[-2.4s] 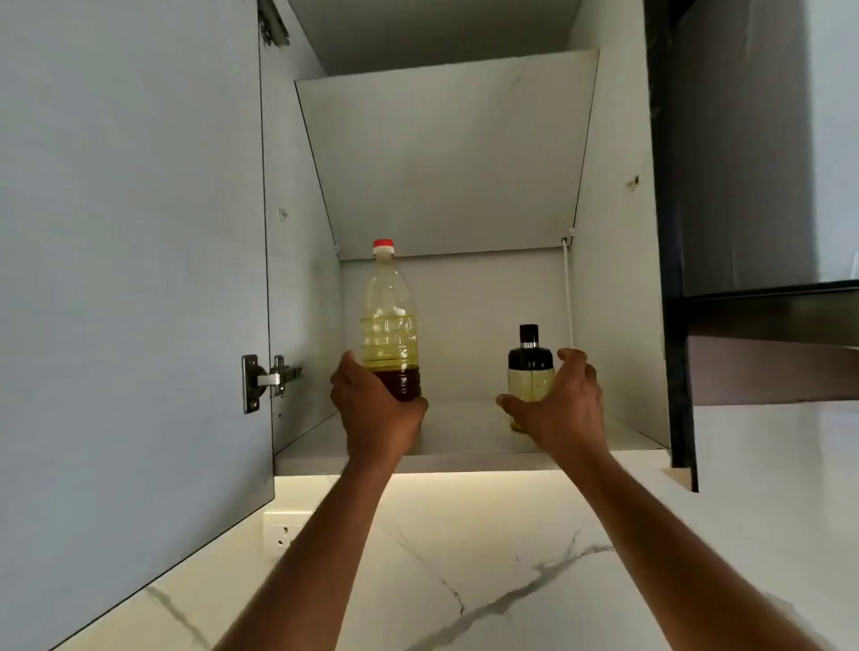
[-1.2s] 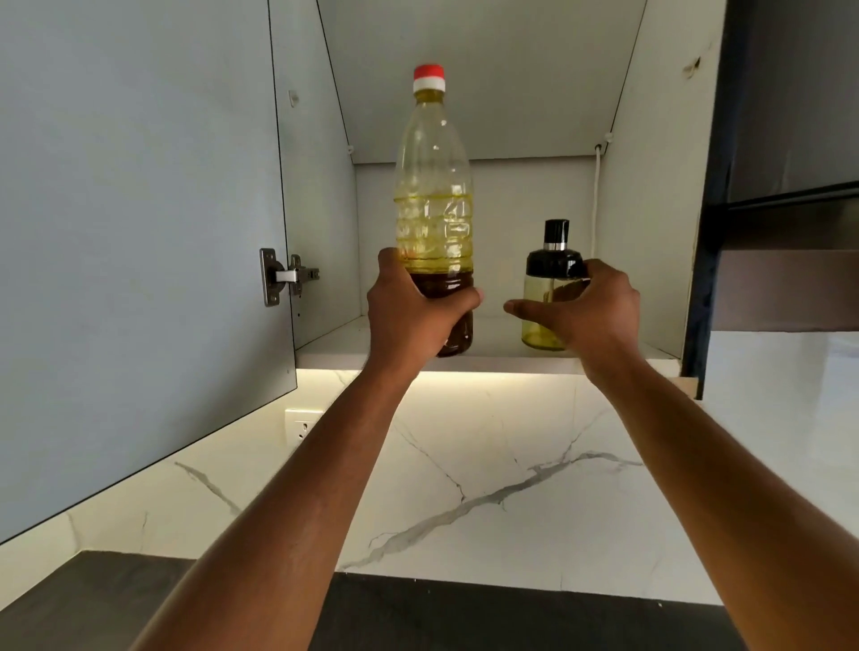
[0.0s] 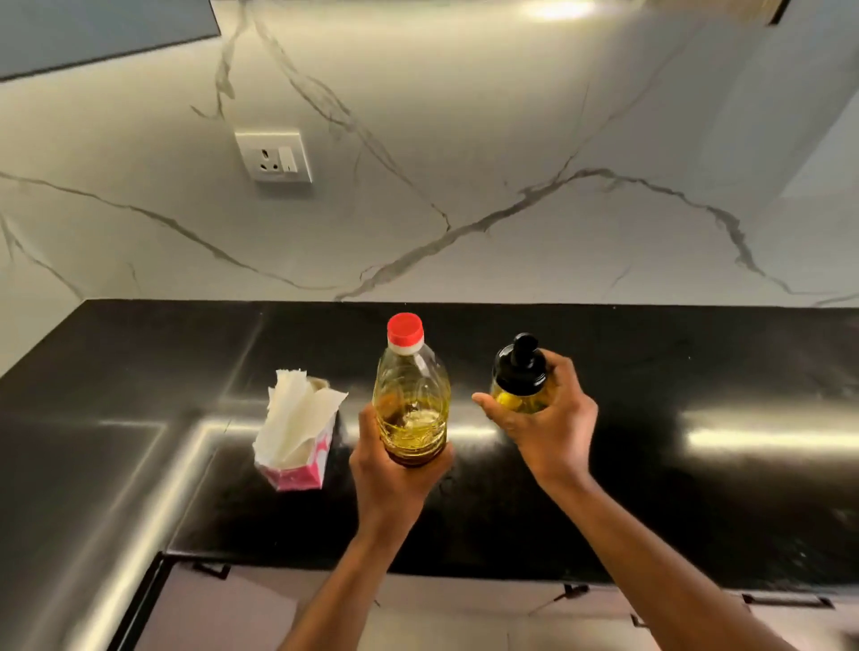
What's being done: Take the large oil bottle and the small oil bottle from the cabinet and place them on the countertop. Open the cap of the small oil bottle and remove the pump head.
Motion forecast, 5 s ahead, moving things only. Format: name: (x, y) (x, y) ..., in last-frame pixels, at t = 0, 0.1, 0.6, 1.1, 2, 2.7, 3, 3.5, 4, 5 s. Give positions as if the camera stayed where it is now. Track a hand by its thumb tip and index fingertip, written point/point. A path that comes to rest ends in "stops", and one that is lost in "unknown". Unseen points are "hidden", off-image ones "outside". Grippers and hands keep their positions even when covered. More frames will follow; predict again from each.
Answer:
large clear plastic oil bottle: (411, 399) (410, 413) (404, 425) stops
small glass oil bottle: (521, 395) (513, 410) (499, 445) (507, 451) (507, 449) (500, 450) (498, 454) (497, 456) (499, 451) (503, 452)
black pump head with yellow stem: (521, 364) (513, 384) (501, 429) (513, 437) (514, 435) (510, 432) (510, 434) (508, 439) (509, 432) (533, 430)
red bottle cap: (405, 328) (410, 350) (397, 380) (392, 377) stops
left hand: (458, 444)/(400, 397) (453, 453)/(397, 404) (444, 463)/(391, 415) (440, 463)/(388, 415) (424, 480)/(354, 443) (524, 464)/(493, 423) (527, 462)/(511, 428) stops
right hand: (478, 399)/(529, 354) (472, 418)/(519, 377) (465, 456)/(502, 420) (478, 463)/(514, 428) (484, 466)/(533, 414) (495, 453)/(511, 418) (495, 456)/(507, 427) (518, 466)/(488, 433) (493, 458)/(489, 407) (539, 456)/(508, 421)

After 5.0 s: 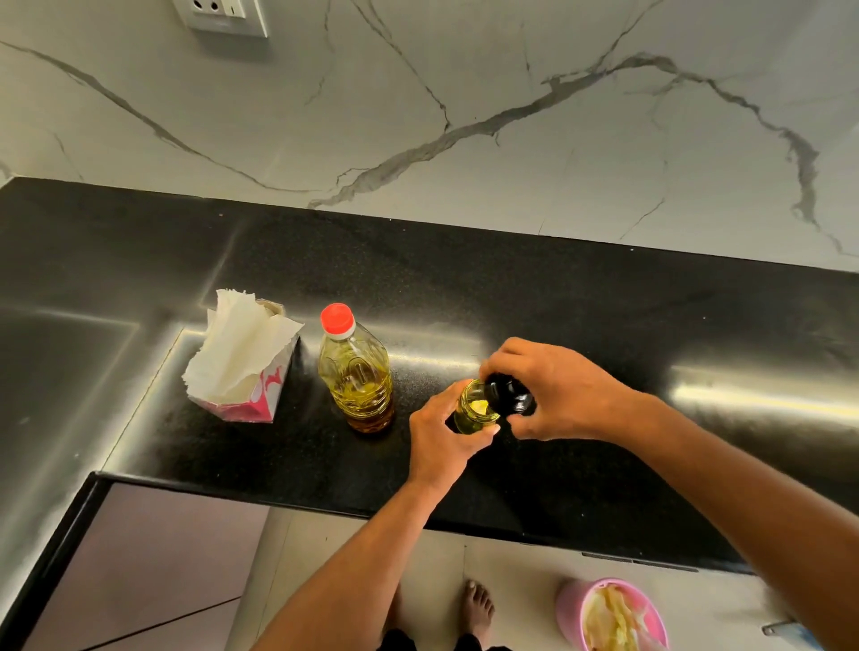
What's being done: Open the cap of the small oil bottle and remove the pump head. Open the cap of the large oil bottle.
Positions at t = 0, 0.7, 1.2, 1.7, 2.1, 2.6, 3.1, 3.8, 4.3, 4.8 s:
black pump head with yellow stem: (509, 395) (563, 416) (551, 413) (556, 407) (551, 406) (550, 416) (547, 421) stops
left hand: (499, 427)/(481, 385) (491, 440)/(476, 394) (491, 442)/(466, 397) (487, 447)/(458, 404) (492, 445)/(459, 404) (497, 425)/(469, 390) (497, 431)/(455, 383) (484, 447)/(436, 394) (332, 324)/(286, 275) (356, 324)/(338, 296)
right hand: (511, 424)/(482, 381) (551, 434)/(567, 397) (527, 424)/(551, 392) (535, 420)/(548, 381) (534, 423)/(548, 381) (530, 428)/(547, 384) (524, 442)/(548, 386) (521, 434)/(558, 372) (341, 394)/(365, 313) (339, 376)/(352, 314)

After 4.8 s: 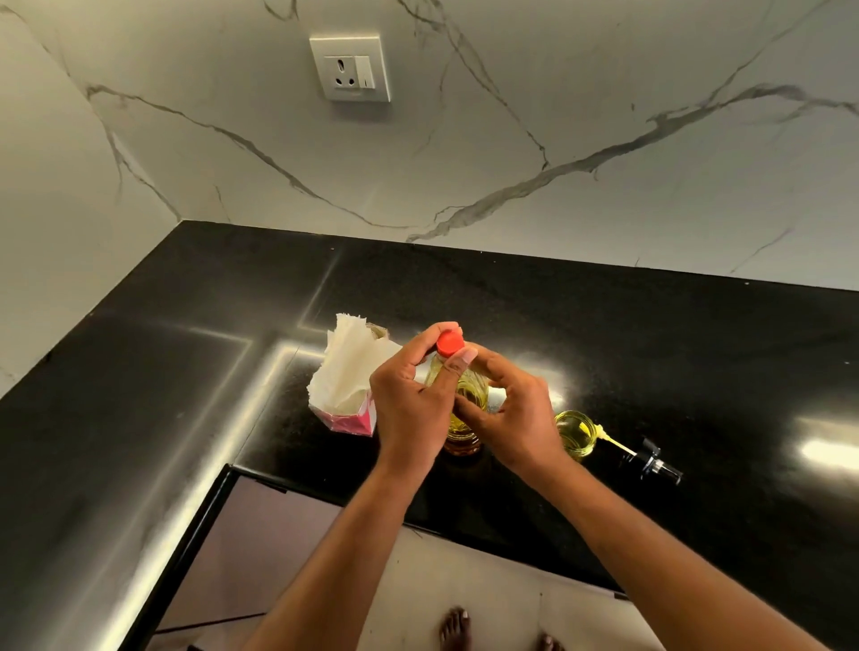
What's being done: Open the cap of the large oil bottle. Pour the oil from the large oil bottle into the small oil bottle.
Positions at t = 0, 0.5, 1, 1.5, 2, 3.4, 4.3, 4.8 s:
red bottle cap: (450, 342) (447, 343) (445, 341) (464, 349) (534, 398) (616, 491) hidden hidden
left hand: (469, 349)/(452, 324) (460, 350)/(435, 332) (465, 342)/(447, 316) (483, 362)/(439, 301) (524, 421)/(505, 340) (482, 411)/(423, 337) (476, 413)/(415, 357) (502, 398)/(435, 344)
right hand: (448, 397)/(461, 341) (443, 398)/(461, 343) (441, 398)/(461, 344) (483, 364)/(501, 325) (527, 412)/(532, 383) (600, 503)/(625, 482) (593, 454)/(614, 429) (536, 460)/(597, 400)

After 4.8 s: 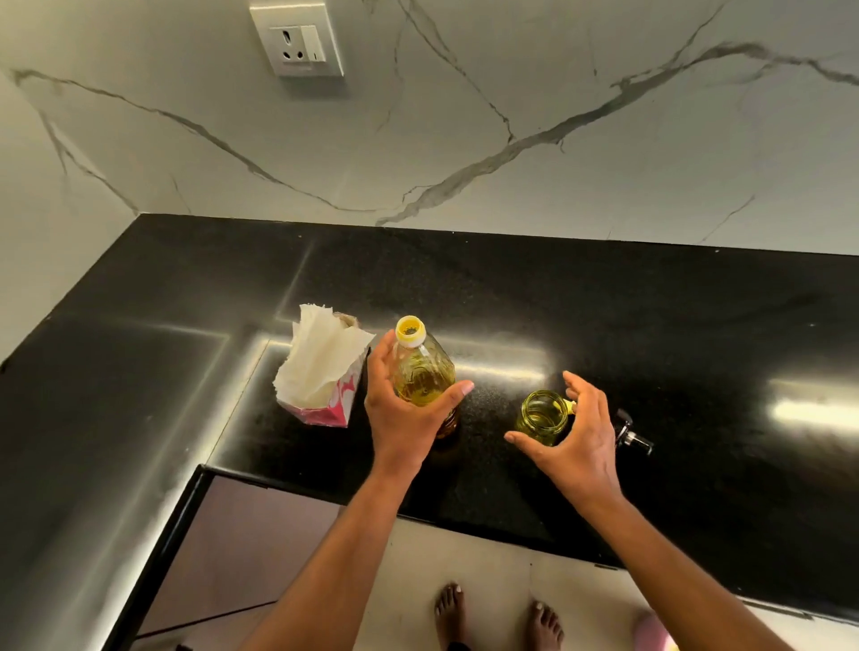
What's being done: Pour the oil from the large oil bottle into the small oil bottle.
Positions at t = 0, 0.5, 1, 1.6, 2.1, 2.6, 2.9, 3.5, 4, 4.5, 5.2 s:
large clear plastic oil bottle: (424, 378) (424, 372) (451, 314) (433, 167) (363, 78) (383, 18) outside outside outside outside outside
small glass oil bottle: (541, 419) (540, 417) (575, 344) (613, 247) (669, 200) (720, 190) (734, 187) (776, 147) outside hidden hidden
left hand: (470, 381)/(399, 330) (465, 395)/(424, 360) (487, 352)/(442, 303) (429, 249)/(387, 141) (390, 179)/(336, 7) (386, 156)/outside (382, 135)/outside (360, 77)/outside (346, 7)/outside outside outside
right hand: (509, 440)/(568, 376) (507, 437)/(539, 402) (525, 368)/(562, 332) (531, 283)/(575, 220) (555, 235)/(606, 167) (584, 230)/(644, 154) (594, 226)/(650, 150) (603, 194)/(673, 108) (628, 152)/(728, 47) (749, 37)/outside outside

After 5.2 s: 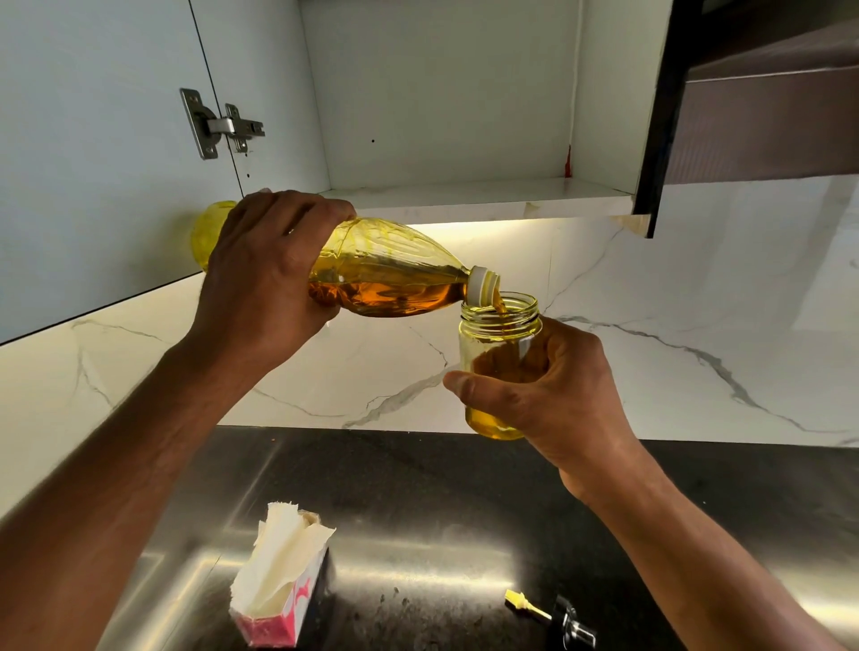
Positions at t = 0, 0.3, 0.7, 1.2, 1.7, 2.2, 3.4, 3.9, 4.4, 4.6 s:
large clear plastic oil bottle: (345, 262) (348, 254) (349, 249) (350, 247) (348, 245) (348, 243) (352, 235) (362, 246) (363, 265) (361, 268)
small glass oil bottle: (501, 365) (507, 357) (509, 353) (507, 353) (506, 353) (506, 351) (509, 344) (513, 335) (510, 337) (506, 336)
left hand: (331, 301)/(334, 213) (337, 292)/(339, 201) (338, 291)/(340, 197) (336, 286)/(337, 194) (337, 286)/(337, 191) (335, 283)/(339, 189) (340, 274)/(341, 181) (351, 300)/(343, 200) (360, 319)/(341, 222) (361, 322)/(338, 225)
right hand: (451, 375)/(480, 342) (457, 367)/(486, 334) (460, 363)/(488, 328) (461, 360)/(486, 328) (458, 361)/(483, 328) (455, 358)/(482, 327) (464, 347)/(482, 307) (466, 337)/(488, 301) stops

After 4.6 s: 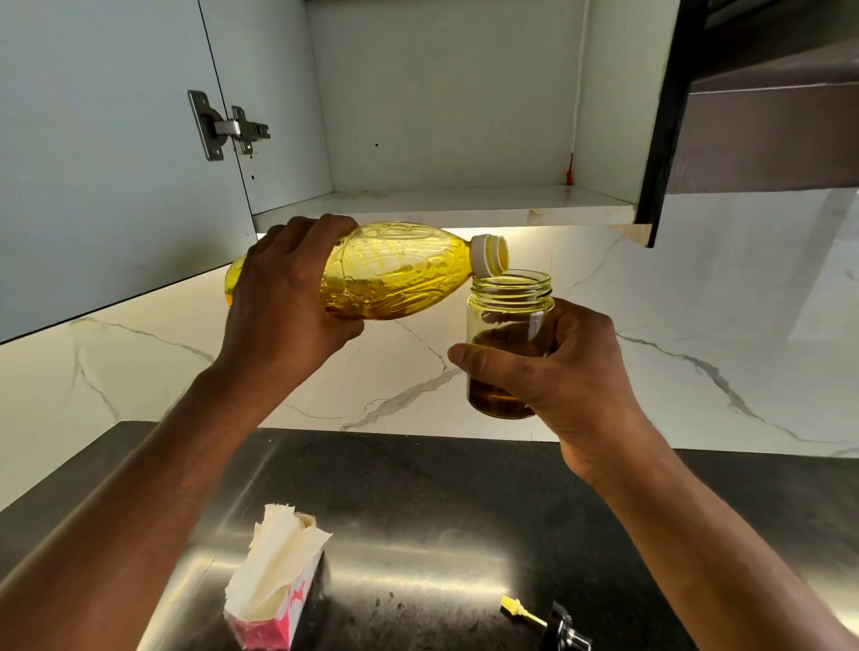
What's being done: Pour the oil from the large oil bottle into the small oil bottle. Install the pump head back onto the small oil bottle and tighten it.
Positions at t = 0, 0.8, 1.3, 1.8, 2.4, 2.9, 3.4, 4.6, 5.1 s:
large clear plastic oil bottle: (364, 273) (370, 290) (383, 334) (367, 398) (373, 495) (375, 561) (379, 580) stops
small glass oil bottle: (509, 344) (521, 341) (533, 338) (530, 405) (510, 498) (489, 589) (493, 612) (487, 622) (487, 622)
left hand: (362, 326)/(342, 229) (374, 340)/(344, 256) (397, 383)/(359, 315) (411, 449)/(372, 395) (408, 529)/(369, 473) (402, 597)/(371, 534) (405, 619)/(376, 557) (389, 631)/(338, 568) outside/(444, 636)
right hand: (463, 347)/(485, 308) (492, 348)/(498, 298) (491, 352)/(505, 302) (500, 417)/(511, 372) (480, 520)/(499, 471) (457, 620)/(486, 569) (461, 643)/(490, 593) outside/(518, 590) outside/(573, 597)

